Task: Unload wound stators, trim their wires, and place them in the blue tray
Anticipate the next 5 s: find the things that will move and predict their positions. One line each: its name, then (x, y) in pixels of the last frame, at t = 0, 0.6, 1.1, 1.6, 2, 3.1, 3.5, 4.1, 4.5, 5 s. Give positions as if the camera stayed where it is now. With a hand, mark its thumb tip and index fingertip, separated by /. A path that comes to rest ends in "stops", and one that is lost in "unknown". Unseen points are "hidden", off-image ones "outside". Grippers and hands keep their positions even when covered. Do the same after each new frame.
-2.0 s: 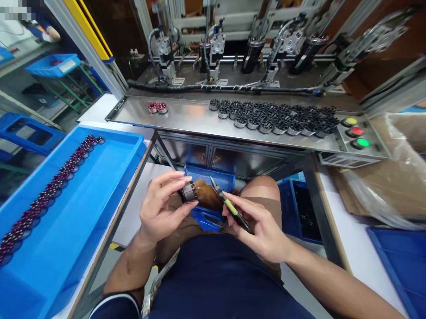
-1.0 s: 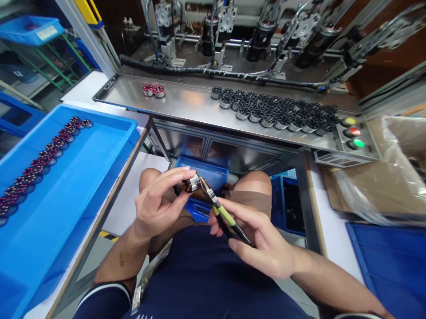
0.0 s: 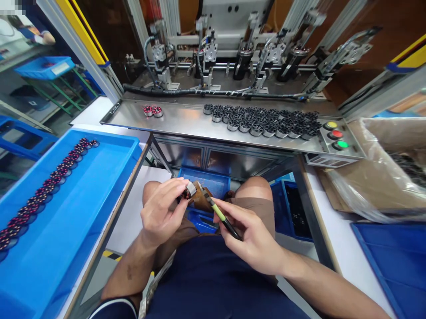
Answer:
green-handled cutting pliers: (218, 212) (225, 209) (223, 209) (188, 127) (180, 116) hidden hidden (178, 118) stops
red wire-wound stator: (189, 190) (177, 190) (174, 190) (116, 180) (100, 159) (90, 147) stops
red wire-wound stator: (148, 111) (148, 111) (148, 111) (148, 111) (148, 111) (141, 109) (117, 104) (191, 203) (187, 203) (188, 194)
left hand: (186, 194)/(187, 184) (173, 201)/(163, 168) (161, 198)/(163, 165) (114, 180)/(104, 164) (94, 150)/(90, 150) (149, 104)/(147, 100) (131, 107)/(119, 94) (196, 210)/(172, 189) (201, 215)/(171, 182) (198, 207)/(175, 174)
right hand: (220, 227)/(206, 198) (228, 228)/(218, 197) (228, 227)/(215, 201) (193, 142)/(184, 121) (178, 121)/(178, 112) unknown

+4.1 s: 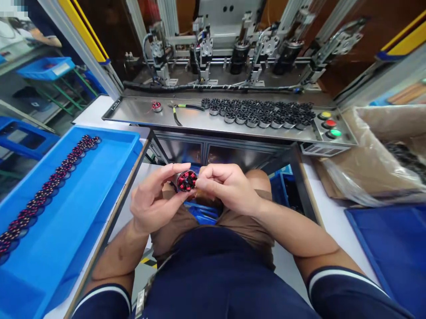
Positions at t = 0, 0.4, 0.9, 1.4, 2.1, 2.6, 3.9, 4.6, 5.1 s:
left hand: (192, 191)/(168, 163) (196, 194)/(167, 159) (194, 188)/(172, 155) (199, 195)/(182, 159) (196, 194)/(187, 165) (203, 190)/(194, 169) (199, 190)/(188, 168) stops
right hand: (194, 180)/(203, 188) (201, 214)/(193, 202) (195, 213)/(194, 208) (197, 185)/(210, 197) (198, 176)/(208, 184) (203, 185)/(210, 187) (199, 180)/(203, 187) (203, 181)/(199, 180) (199, 189)/(199, 194)

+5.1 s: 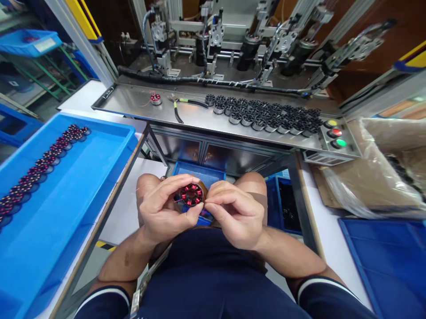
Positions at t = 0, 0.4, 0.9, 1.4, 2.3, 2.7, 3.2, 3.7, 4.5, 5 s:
red wire-wound stator: (192, 195) (197, 202) (200, 197) (200, 199) (204, 189) (206, 191) (206, 195) (205, 198) (208, 195) (208, 195)
left hand: (201, 199)/(194, 179) (205, 213)/(202, 186) (213, 215)/(203, 181) (216, 213)/(197, 182) (188, 208)/(180, 191) (202, 204)/(204, 188) (217, 210)/(207, 181) (215, 211)/(207, 184) (205, 204)/(212, 197) (208, 204)/(209, 190)
right hand: (206, 203)/(206, 210) (204, 222)/(196, 206) (217, 204)/(214, 207) (216, 196)/(213, 203) (217, 181)/(216, 194) (219, 191)/(217, 199) (214, 184)/(214, 195) (213, 185)/(214, 195) (215, 207)/(219, 207) (216, 202)/(217, 198)

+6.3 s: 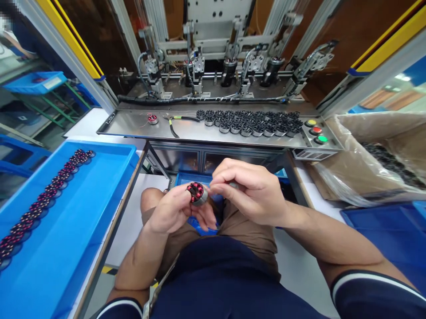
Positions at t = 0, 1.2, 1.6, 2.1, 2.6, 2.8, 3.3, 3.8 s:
red wire-wound stator: (197, 193) (204, 184) (199, 180) (207, 189) (201, 190) (203, 192) (207, 200) (194, 197)
left hand: (192, 189)/(212, 198) (204, 195)/(196, 180) (199, 194)/(191, 178) (204, 205)/(192, 167) (205, 202)/(200, 177) (209, 206)/(204, 180) (209, 209)/(211, 189) (195, 204)/(196, 191)
right hand: (211, 186)/(213, 193) (217, 178)/(219, 189) (213, 188)/(207, 200) (204, 202)/(207, 181) (215, 196)/(217, 200) (217, 192)/(222, 200) (218, 199)/(218, 198) (204, 206)/(202, 205)

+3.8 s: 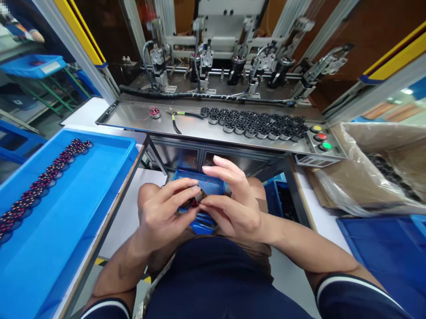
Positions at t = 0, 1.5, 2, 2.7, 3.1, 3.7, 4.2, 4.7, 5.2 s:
green-handled cutting pliers: (177, 116) (214, 214) (211, 212) (207, 211) (208, 208) (207, 205) (215, 201) (215, 216) (212, 212)
red wire-wound stator: (196, 197) (181, 184) (186, 186) (184, 189) stops
left hand: (196, 203)/(199, 191) (186, 191)/(180, 172) (193, 193)/(186, 174) (186, 193)/(186, 182) (185, 192)/(185, 180) (187, 197)/(187, 184) (188, 198)/(177, 178) (185, 197)/(179, 182) (184, 200)/(176, 187)
right hand: (206, 207)/(204, 205) (208, 228)/(203, 198) (208, 221)/(199, 195) (210, 218)/(197, 192) (210, 215)/(196, 193) (209, 217)/(194, 190) (216, 212)/(203, 186) (225, 238)/(200, 201) (218, 235)/(197, 202)

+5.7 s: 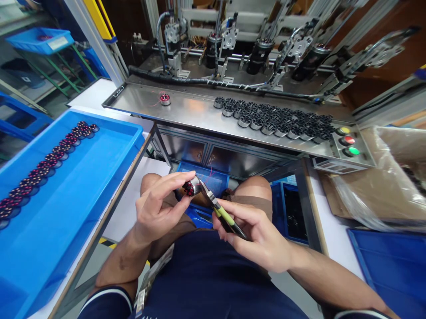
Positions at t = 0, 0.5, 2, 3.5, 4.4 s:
green-handled cutting pliers: (222, 213) (225, 198) (188, 107) (203, 106) (203, 106)
red wire-wound stator: (192, 187) (189, 183) (83, 127) hidden hidden
red wire-wound stator: (165, 99) (165, 99) (165, 99) (213, 193) (205, 181)
left hand: (190, 195)/(185, 180) (187, 188)/(195, 180) (92, 114)/(82, 109) (220, 206)/(209, 166) (215, 195)/(202, 153)
right hand: (224, 233)/(204, 199) (223, 215)/(210, 187) (186, 108)/(185, 101) (235, 206)/(235, 210) (224, 216)/(216, 209)

